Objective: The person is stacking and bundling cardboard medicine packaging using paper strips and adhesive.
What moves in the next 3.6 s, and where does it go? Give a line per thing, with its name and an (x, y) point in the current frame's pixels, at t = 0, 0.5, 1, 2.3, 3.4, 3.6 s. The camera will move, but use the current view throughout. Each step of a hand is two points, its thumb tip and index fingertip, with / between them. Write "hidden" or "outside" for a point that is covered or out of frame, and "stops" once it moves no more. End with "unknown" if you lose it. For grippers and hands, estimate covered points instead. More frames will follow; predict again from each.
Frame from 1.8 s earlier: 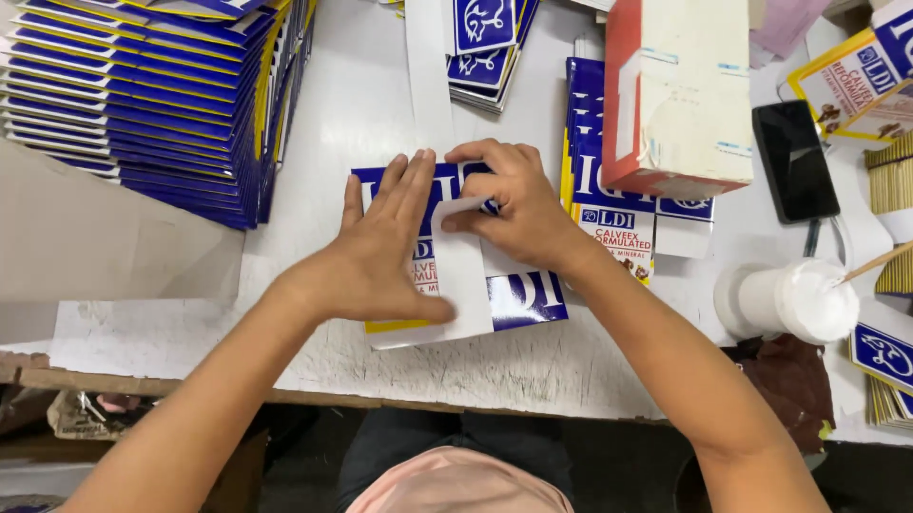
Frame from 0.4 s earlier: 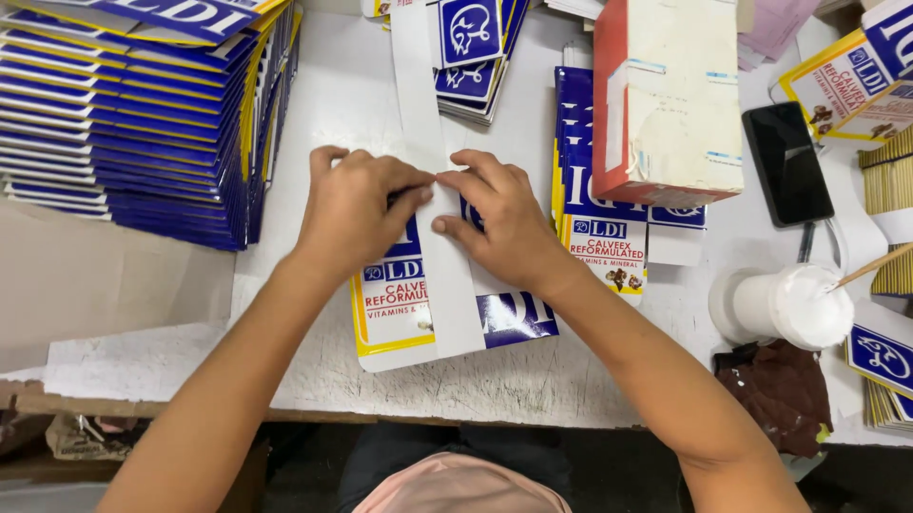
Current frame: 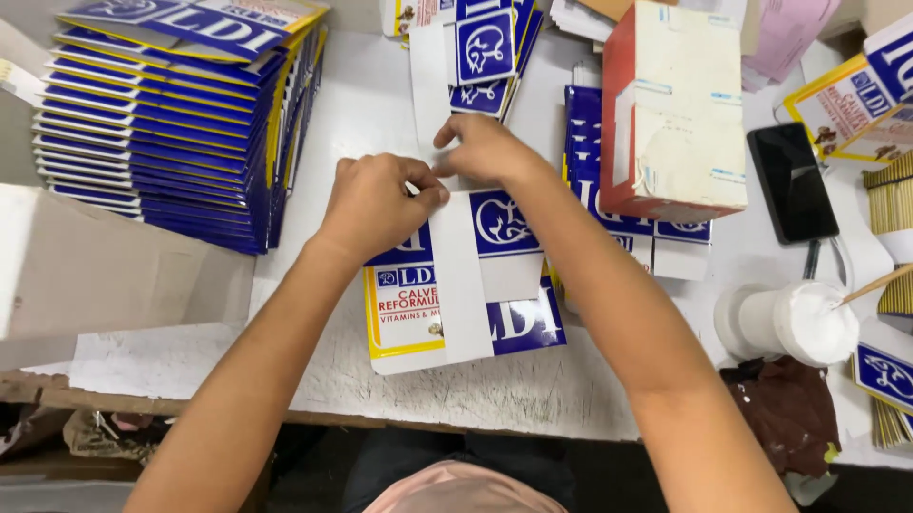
white paper band: (454, 249) (453, 204) (453, 246) (460, 277) stops
left hand: (443, 193)/(433, 193) (445, 199)/(427, 189) (422, 243)/(428, 224) (465, 372)/(468, 338) stops
right hand: (442, 164)/(444, 141) (457, 191)/(476, 76) (482, 236)/(472, 223) (896, 377)/(909, 343) outside outside

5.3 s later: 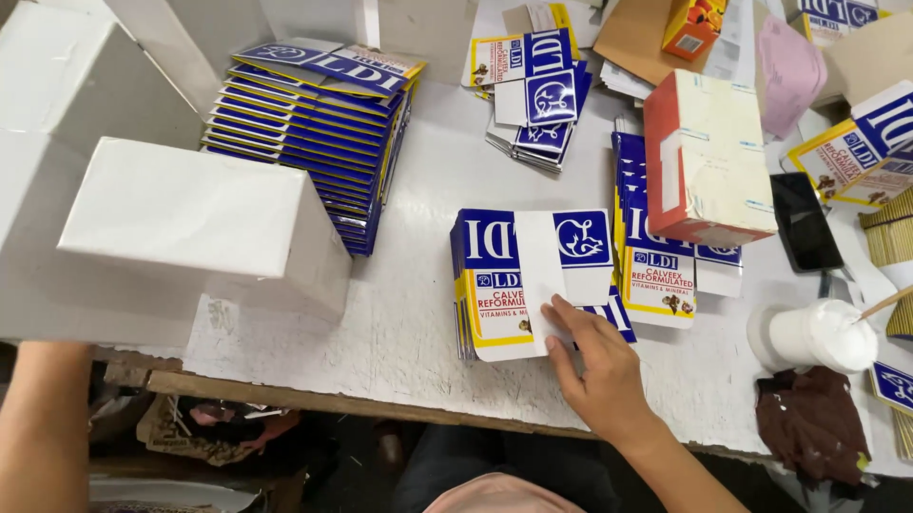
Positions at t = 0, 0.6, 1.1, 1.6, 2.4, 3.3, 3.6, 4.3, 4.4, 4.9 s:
white paper band: (541, 278) (539, 275) (544, 271) (552, 224) (540, 267) (533, 261) stops
stack of flat blue LDI cartons: (535, 282) (535, 280) (542, 280) (552, 265) (535, 275) (527, 265) stops
bunch of white adhesive strips: hidden hidden (432, 348) (780, 302) (780, 302) (716, 363) (715, 368) stops
right hand: (551, 341)/(556, 300) (550, 338)/(555, 298) (541, 342)/(549, 304) (546, 344)/(553, 313) (576, 346)/(571, 300) (690, 378)/(713, 367) (715, 386)/(712, 394) (714, 389)/(725, 374) (714, 389)/(723, 375) (690, 395)/(706, 389)

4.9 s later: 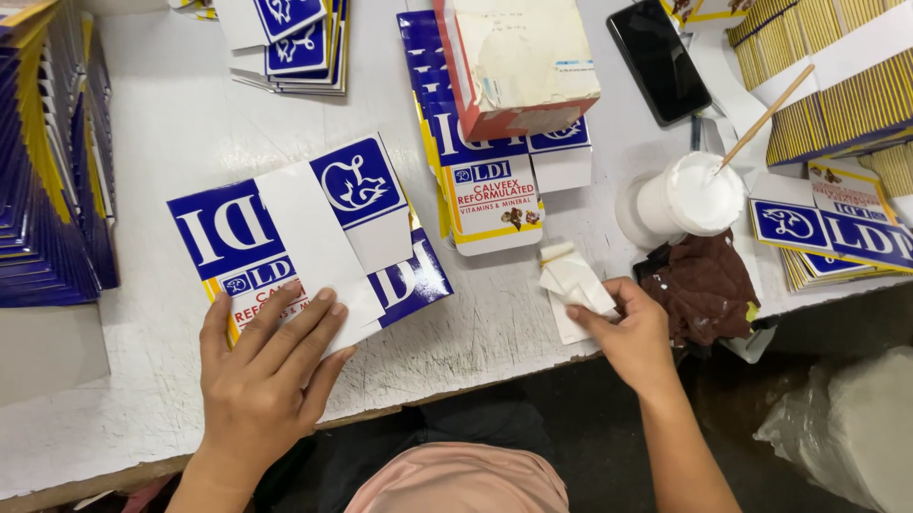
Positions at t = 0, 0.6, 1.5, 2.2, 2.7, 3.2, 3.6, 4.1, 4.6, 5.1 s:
bunch of white adhesive strips: (573, 291) (577, 288) (582, 282) (579, 281) (578, 276) (575, 269) (638, 210) (537, 199) (406, 183) (406, 183)
left hand: (346, 349)/(338, 312) (348, 351)/(338, 313) (352, 352)/(342, 315) (351, 353)/(340, 315) (351, 353)/(342, 315) (352, 354)/(343, 315) (349, 354)/(340, 314) (346, 354)/(340, 317) (353, 351)/(343, 311) (352, 356)/(317, 306)
right hand: (571, 311)/(588, 296) (602, 300)/(608, 260) (598, 291)/(600, 251) (564, 292)/(588, 244) (558, 290)/(547, 265) (546, 286)/(558, 235) (628, 243)/(638, 228) unknown

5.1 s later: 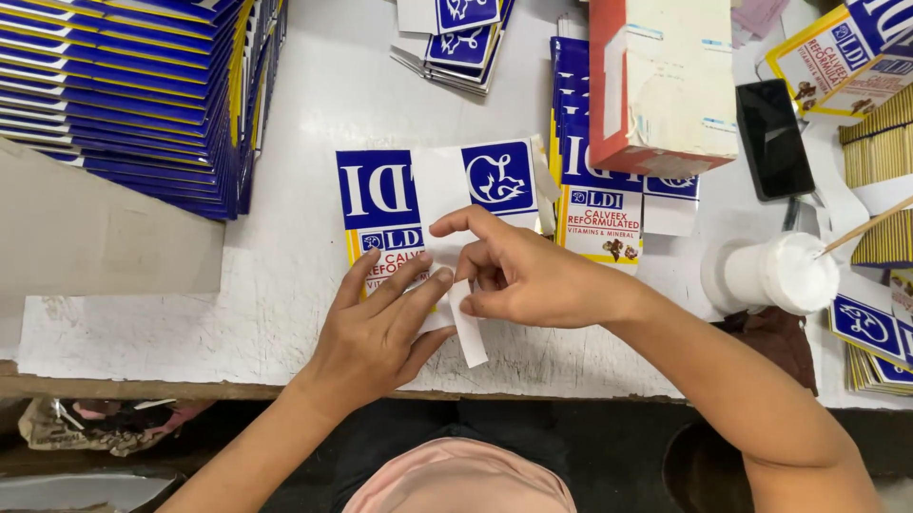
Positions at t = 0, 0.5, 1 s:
right hand: (466, 310)/(432, 239) (464, 315)/(460, 248) (465, 347)/(462, 365)

